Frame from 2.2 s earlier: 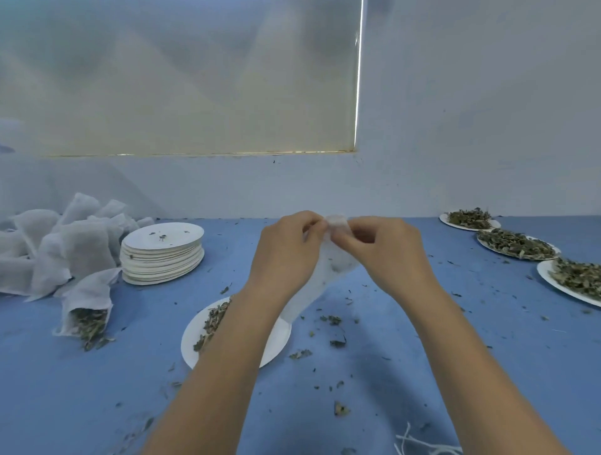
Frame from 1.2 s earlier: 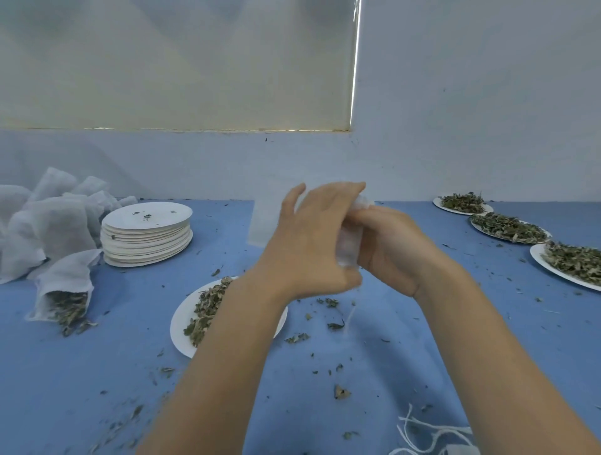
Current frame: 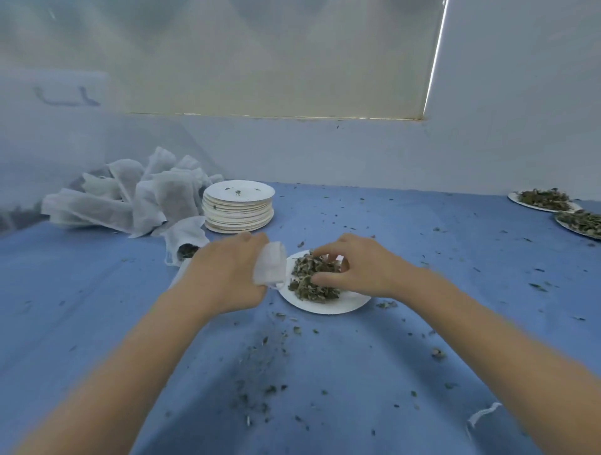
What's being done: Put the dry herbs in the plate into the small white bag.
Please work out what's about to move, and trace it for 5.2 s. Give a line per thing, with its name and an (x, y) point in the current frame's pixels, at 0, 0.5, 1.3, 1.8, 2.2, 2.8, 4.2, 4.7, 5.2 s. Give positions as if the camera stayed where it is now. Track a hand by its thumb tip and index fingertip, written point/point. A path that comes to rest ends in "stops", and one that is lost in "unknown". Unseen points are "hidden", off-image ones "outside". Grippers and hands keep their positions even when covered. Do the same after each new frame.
small white mesh bag: (268, 265) (280, 281) (294, 268) (286, 267) (284, 268) (294, 270) (278, 269) (290, 272) (289, 273)
heap of dry herbs: (313, 279) (311, 271) (320, 288) (321, 272) (313, 269) (315, 286) (305, 274) (317, 289) (318, 295)
left hand: (268, 273)/(267, 241) (286, 290)/(281, 254) (305, 280)/(293, 244) (289, 278)/(279, 244) (287, 278)/(277, 245) (300, 286)/(288, 251) (288, 279)/(274, 249) (296, 286)/(287, 251) (298, 281)/(289, 247)
right hand: (311, 276)/(310, 256) (308, 272)/(317, 272) (304, 265)/(302, 243) (310, 269)/(308, 249) (313, 263)/(314, 253) (298, 270)/(289, 261) (308, 269)/(303, 266) (295, 268)/(294, 272) (286, 279)/(284, 285)

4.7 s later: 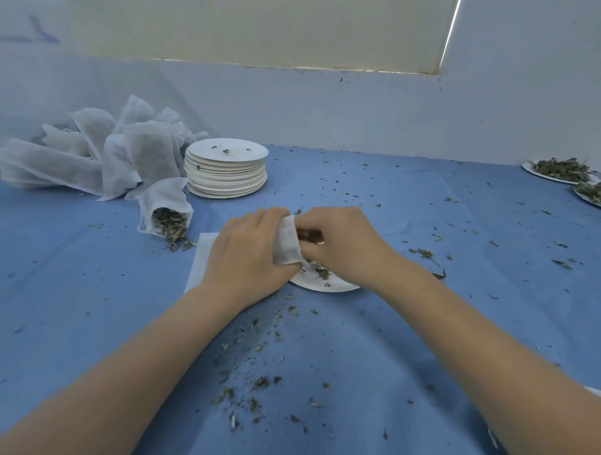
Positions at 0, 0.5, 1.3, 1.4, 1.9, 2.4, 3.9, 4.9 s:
small white mesh bag: (285, 242) (284, 244) (281, 242) (281, 243) (284, 244) (289, 243) (270, 235) (290, 234)
heap of dry herbs: (317, 263) (320, 270) (318, 244) (312, 242) (308, 240) (317, 265) (314, 259) (310, 264)
left hand: (292, 259)/(282, 219) (294, 253)/(284, 213) (297, 251)/(283, 208) (297, 252)/(283, 211) (301, 256)/(284, 218) (307, 252)/(289, 219) (285, 247)/(273, 216) (311, 244)/(285, 223)
right hand: (292, 238)/(290, 242) (281, 251)/(278, 258) (309, 271)/(322, 232) (308, 268)/(319, 243) (317, 233)/(320, 235) (292, 238)/(276, 228) (327, 252)/(308, 239) (299, 226)/(282, 218)

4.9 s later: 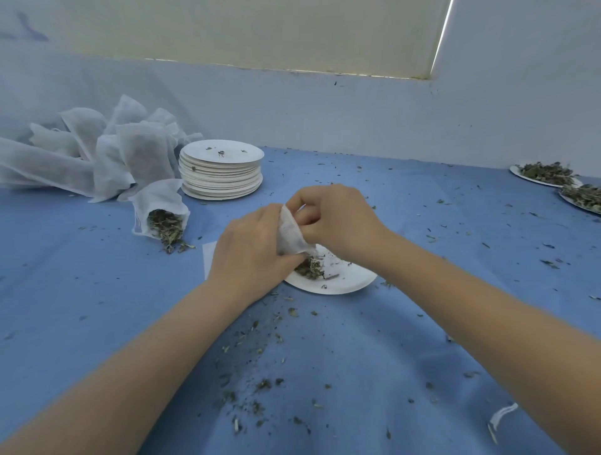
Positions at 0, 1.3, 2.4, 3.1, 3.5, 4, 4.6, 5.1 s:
small white mesh bag: (289, 235) (285, 238) (279, 230) (283, 228) (263, 217) (157, 103) (118, 162) (106, 166)
white paper plate: (330, 263) (330, 263) (330, 263) (330, 263) (317, 252) (230, 134) (216, 146) (221, 150)
heap of dry herbs: (310, 265) (301, 225) hidden hidden hidden hidden hidden hidden
left hand: (310, 246)/(283, 225) (300, 247)/(286, 218) (303, 237)/(287, 203) (277, 251)/(278, 206) (268, 244)/(248, 204) (179, 128)/(143, 100) (124, 167)/(78, 146) (183, 147)/(131, 113)
right hand: (298, 228)/(281, 220) (295, 228)/(287, 236) (292, 224)/(274, 219) (316, 224)/(309, 210) (305, 294)/(346, 219) (212, 167)/(273, 121) (190, 160)/(253, 136) (187, 138)/(254, 124)

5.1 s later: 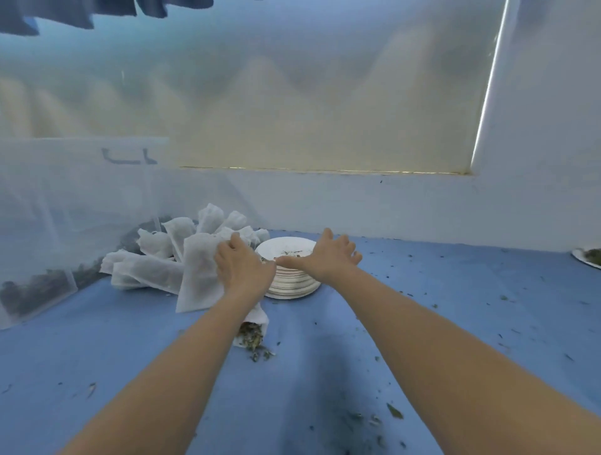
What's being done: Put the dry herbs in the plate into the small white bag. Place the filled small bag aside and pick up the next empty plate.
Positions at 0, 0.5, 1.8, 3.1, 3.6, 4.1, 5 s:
left hand: (269, 260)/(231, 235) (567, 300)/(527, 269) outside (434, 322)/(404, 313) outside outside outside
right hand: (275, 257)/(324, 236) (591, 291)/outside unknown

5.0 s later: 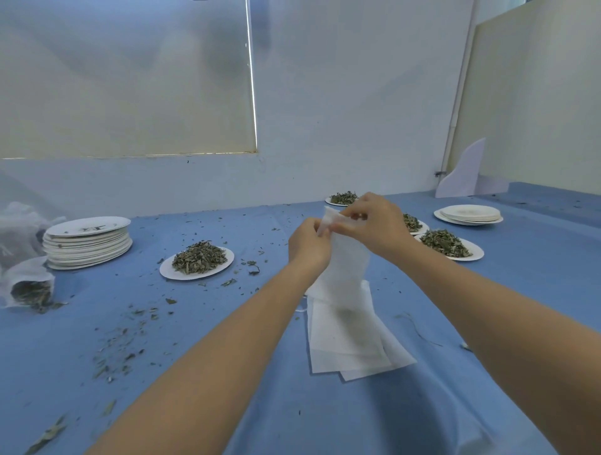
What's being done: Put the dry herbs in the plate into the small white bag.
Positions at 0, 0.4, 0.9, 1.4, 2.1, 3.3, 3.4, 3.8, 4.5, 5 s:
small white mesh bag: (340, 258) (315, 246) (286, 243) (203, 228) (180, 226) (163, 251) (165, 251) (168, 246) (166, 243) (163, 247)
left hand: (325, 223)/(327, 228) (317, 214)/(321, 174) (294, 189)/(302, 194) (214, 185)/(226, 192) (174, 238)/(176, 215) (168, 262)/(163, 245) (170, 262)/(165, 244) (178, 254)/(169, 237) (176, 251)/(165, 233) (170, 256)/(163, 239)
right hand: (328, 224)/(335, 222) (318, 208)/(316, 206) (291, 209)/(306, 224) (208, 204)/(196, 210) (176, 191)/(159, 222) (191, 237)/(191, 239) (190, 230)/(189, 231) (173, 237)/(169, 236) (172, 233)/(172, 220) (196, 247)/(191, 247)

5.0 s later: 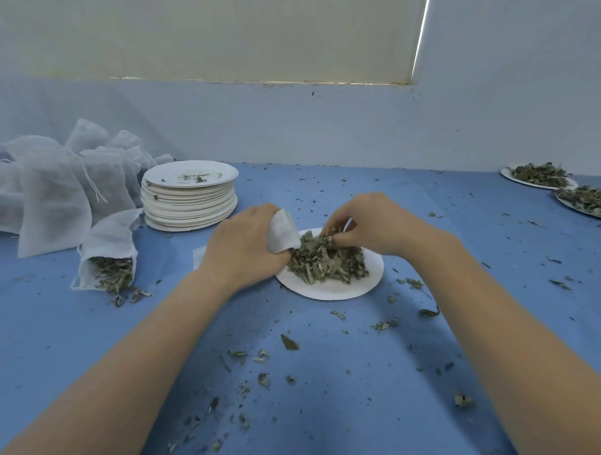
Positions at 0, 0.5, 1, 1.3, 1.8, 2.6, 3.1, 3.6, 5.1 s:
small white mesh bag: (282, 232) (291, 233) (295, 231) (288, 229) (289, 229) (276, 227) (276, 231) (294, 237) (294, 226)
left hand: (288, 245)/(280, 213) (300, 247)/(289, 207) (310, 243)/(296, 206) (302, 240)/(287, 204) (304, 238)/(287, 207) (288, 244)/(274, 210) (284, 251)/(274, 221) (300, 254)/(290, 219) (299, 250)/(296, 203)
right hand: (329, 237)/(319, 234) (313, 218)/(298, 216) (296, 222)/(300, 208) (303, 207)/(291, 190) (306, 218)/(302, 209) (314, 281)/(305, 249) (328, 230)/(322, 221) (305, 233)/(293, 222) (297, 229)/(285, 223)

